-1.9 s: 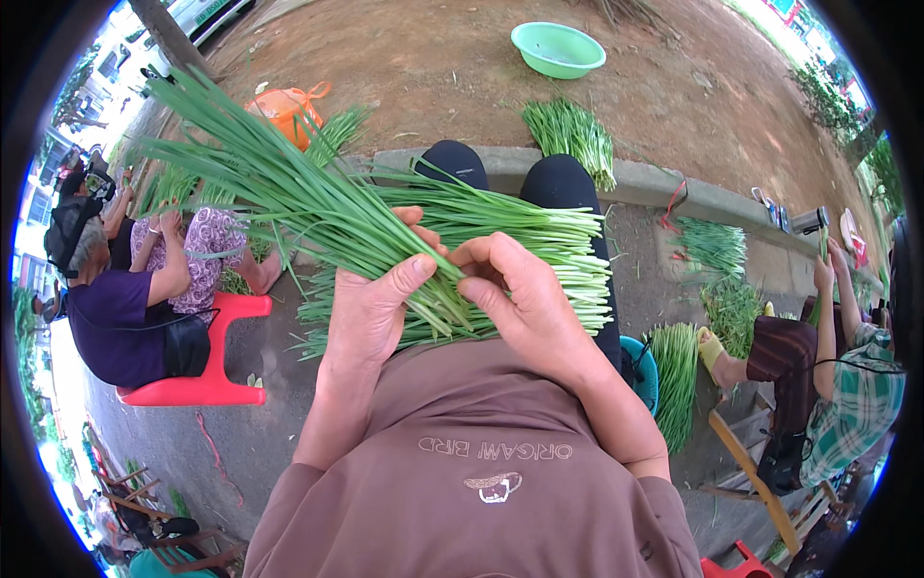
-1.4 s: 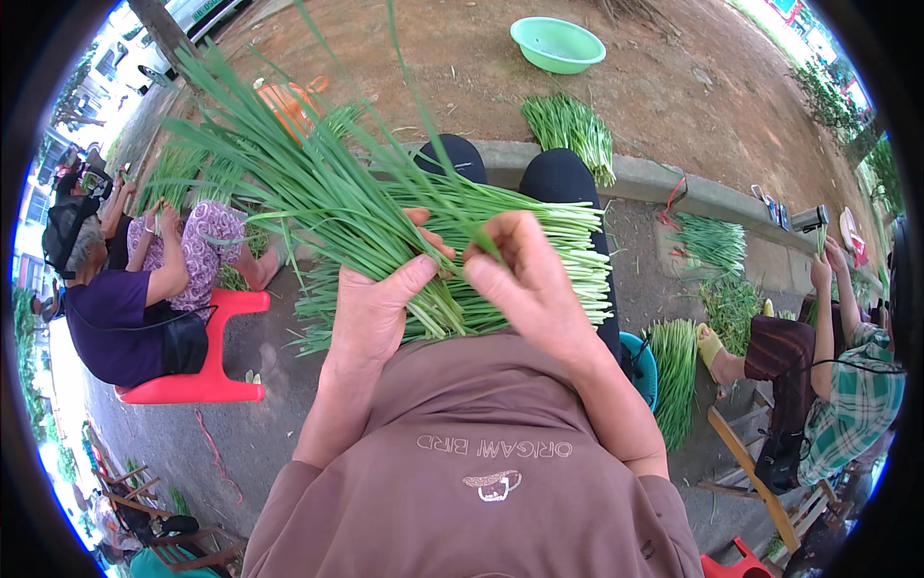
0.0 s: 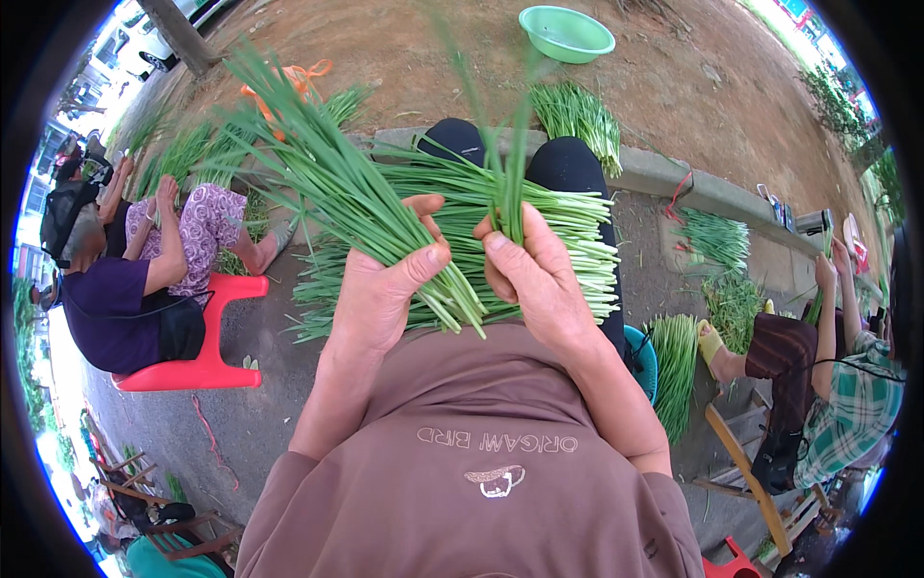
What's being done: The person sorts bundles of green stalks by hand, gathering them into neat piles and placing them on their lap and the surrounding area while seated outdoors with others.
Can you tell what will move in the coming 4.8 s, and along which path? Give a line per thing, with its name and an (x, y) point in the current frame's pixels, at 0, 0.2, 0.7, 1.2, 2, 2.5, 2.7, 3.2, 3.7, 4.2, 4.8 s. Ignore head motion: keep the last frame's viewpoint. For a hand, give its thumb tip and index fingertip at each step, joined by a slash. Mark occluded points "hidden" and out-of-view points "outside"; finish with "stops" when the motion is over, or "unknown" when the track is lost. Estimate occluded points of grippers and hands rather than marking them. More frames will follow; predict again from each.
handful of green chive stalks: (354, 199) (360, 203) (369, 206) (340, 200) (363, 208) (370, 203) (350, 200) (346, 203) (342, 208) (328, 207) (366, 207)
left hand: (443, 251)/(430, 202) (453, 264)/(442, 209) (449, 252)/(434, 201) (418, 233)/(407, 187) (439, 251)/(425, 199) (435, 250)/(425, 200) (427, 242)/(419, 194) (433, 245)/(423, 196) (418, 236)/(409, 204) (407, 228)/(403, 200) (429, 249)/(417, 201)
right hand: (492, 239)/(484, 236) (463, 260)/(463, 240) (462, 267)/(455, 235) (528, 211)/(511, 203) (454, 279)/(458, 254) (471, 261)/(462, 243) (498, 235)/(480, 232) (491, 232)/(485, 229) (484, 236)/(484, 212) (494, 230)/(481, 224) (454, 275)/(452, 260)

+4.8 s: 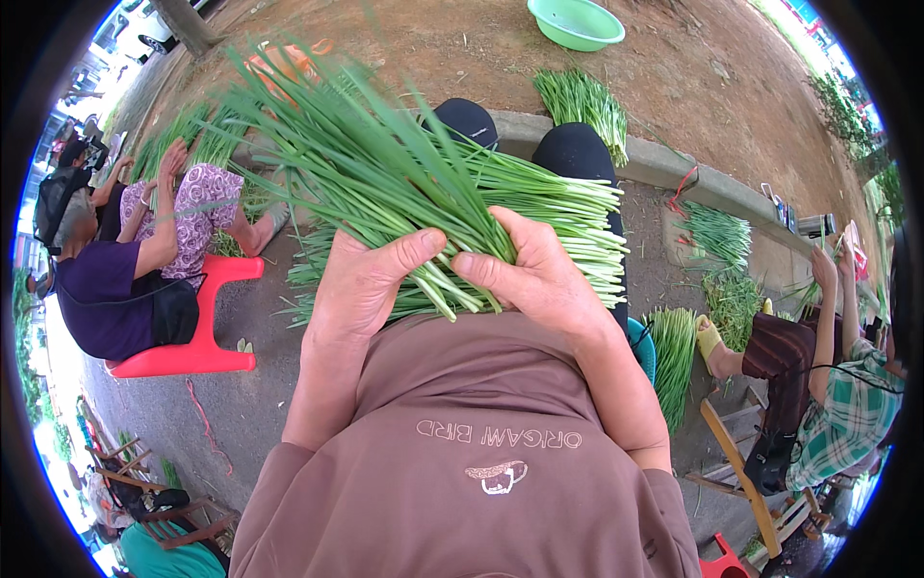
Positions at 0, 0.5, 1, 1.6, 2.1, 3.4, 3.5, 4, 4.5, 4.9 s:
handful of green chive stalks: (368, 185) (353, 183) (343, 184) (400, 184) (429, 186) (418, 172) (419, 166) (412, 165) (398, 221) (433, 206)
left hand: (435, 233)/(423, 180) (444, 233)/(433, 183) (438, 224)/(425, 182) (448, 254)/(439, 192) (450, 250)/(442, 190) (446, 236)/(453, 203) (446, 234)/(453, 197) (429, 210)/(444, 177) (401, 255)/(442, 160) (293, 173)/(301, 115)
right hand: (462, 261)/(458, 245) (499, 223)/(492, 205) (504, 221)/(498, 194) (454, 258)/(456, 228) (473, 256)/(473, 206) (465, 255)/(464, 214) (472, 246)/(472, 202) (454, 263)/(465, 201) (471, 326)/(439, 288) (533, 253)/(518, 209)

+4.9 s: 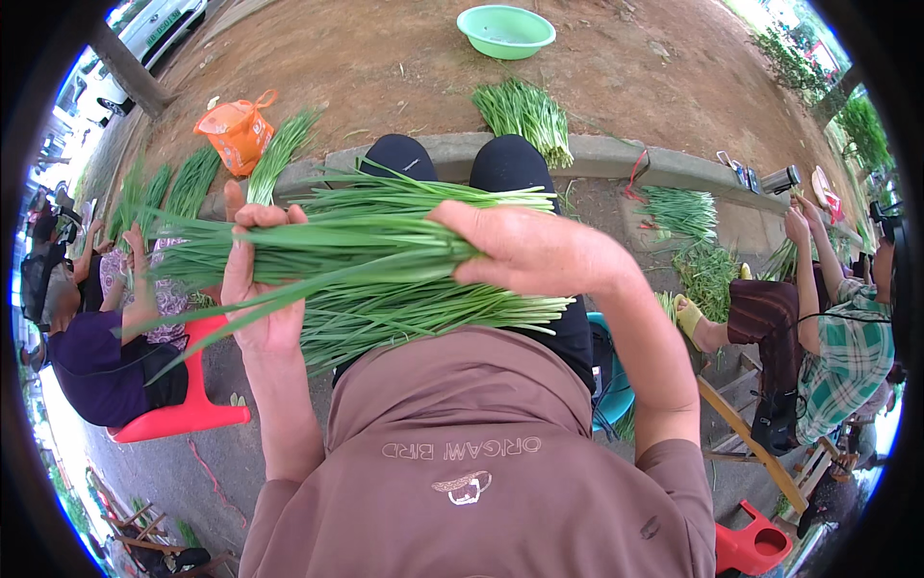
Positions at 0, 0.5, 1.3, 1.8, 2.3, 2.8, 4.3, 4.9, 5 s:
handful of green chive stalks: (361, 249) (391, 224) hidden hidden hidden hidden hidden hidden hidden
large pile of green chive stalks: (419, 301) (419, 301) (442, 264) (466, 263) (478, 265) (454, 267) (431, 271) (455, 260) (457, 259)
left hand: (236, 240)/(238, 185) (219, 231)/(206, 223) (486, 291)/(481, 185) (489, 279)/(482, 184) (485, 268)/(480, 191) (483, 270)/(484, 192) (446, 320)/(471, 230) (458, 300)/(484, 227) (456, 297)/(483, 224)
right hand: (463, 274)/(442, 235) (506, 218)/(495, 205) (539, 243)/(514, 192) (563, 221)/(560, 177) (568, 290)/(582, 210) (515, 318)/(514, 251) (500, 294)/(495, 246) (491, 279)/(487, 223) (489, 276)/(487, 220)

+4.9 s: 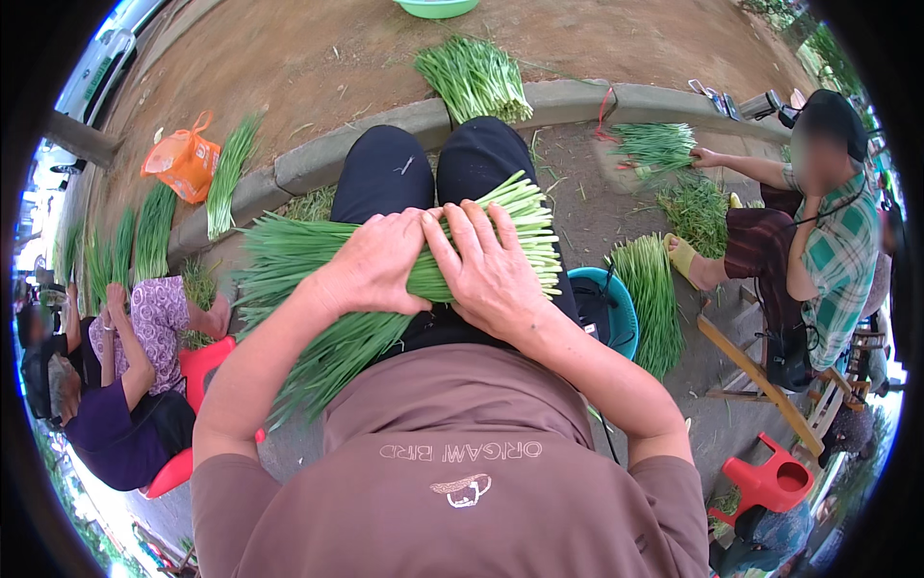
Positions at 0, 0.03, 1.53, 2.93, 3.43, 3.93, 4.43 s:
large pile of green chive stalks: (404, 267) (405, 267) (391, 246) (425, 281) (427, 287) (426, 287) (412, 289)
left hand: (424, 299)/(436, 215) (421, 296)/(435, 212) (392, 260)/(409, 192) (417, 330)/(427, 202) (476, 261)/(476, 207) (467, 261)/(476, 220) (458, 251)/(465, 208)
right hand: (454, 272)/(437, 214) (451, 269)/(435, 211) (442, 264)/(427, 186) (479, 329)/(454, 289) (493, 335)/(485, 302) (490, 337)/(482, 301) unknown

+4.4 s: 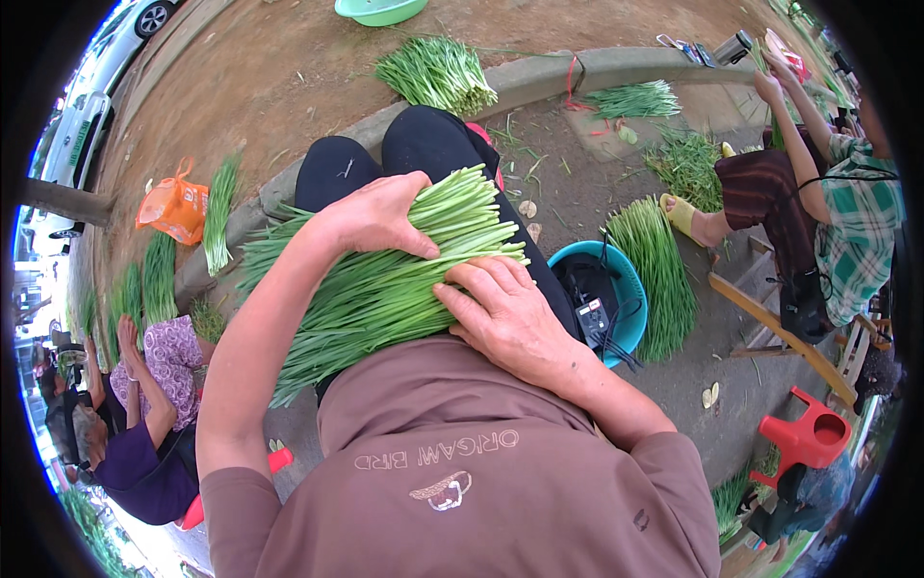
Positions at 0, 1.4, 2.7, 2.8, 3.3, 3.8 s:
large pile of green chive stalks: (383, 289) (398, 295) (377, 326) stops
handful of green chive stalks: hidden (366, 221) (183, 193) (131, 174) (335, 210) (264, 147)
left hand: (423, 244)/(426, 200) (413, 212)/(427, 177) (201, 124)/(195, 100) (160, 103)/(151, 75) (388, 204)/(396, 177) (328, 136)/(339, 108)

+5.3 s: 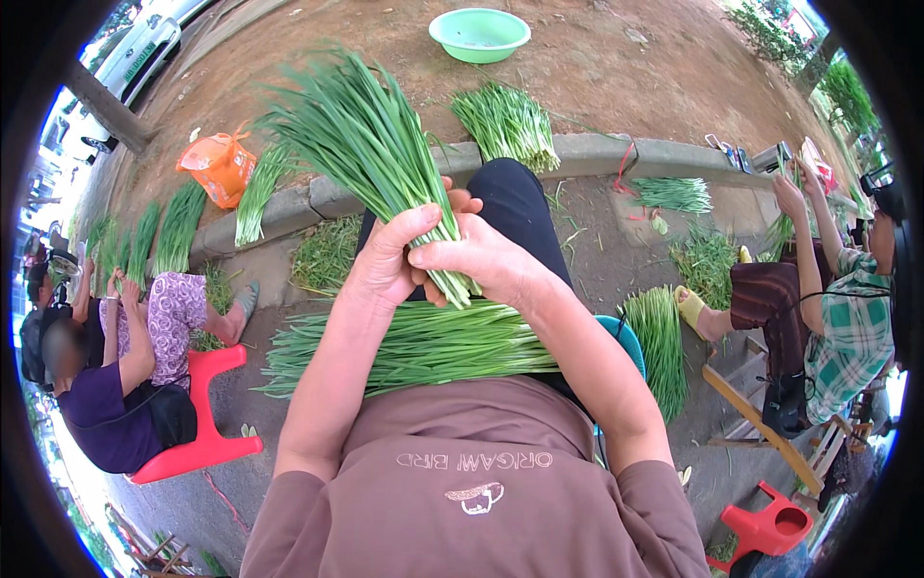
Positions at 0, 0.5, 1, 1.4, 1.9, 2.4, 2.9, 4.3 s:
handful of green chive stalks: (375, 162) (373, 171) (384, 169) (375, 162) (362, 186) (360, 169) (373, 172) (402, 162)
left hand: (431, 209)/(449, 181) (429, 219)/(429, 194) (430, 229)/(433, 201) (433, 228)/(428, 205) (404, 219)/(403, 196) (426, 224)/(420, 201) (424, 222)/(424, 200) (447, 233)/(444, 210)
right hand: (415, 251)/(410, 246) (442, 249)/(454, 239) (452, 248)/(457, 241) (445, 253)/(457, 238) (489, 206)/(481, 197) (447, 250)/(454, 236) (473, 234)/(459, 227) (456, 224)/(462, 214)

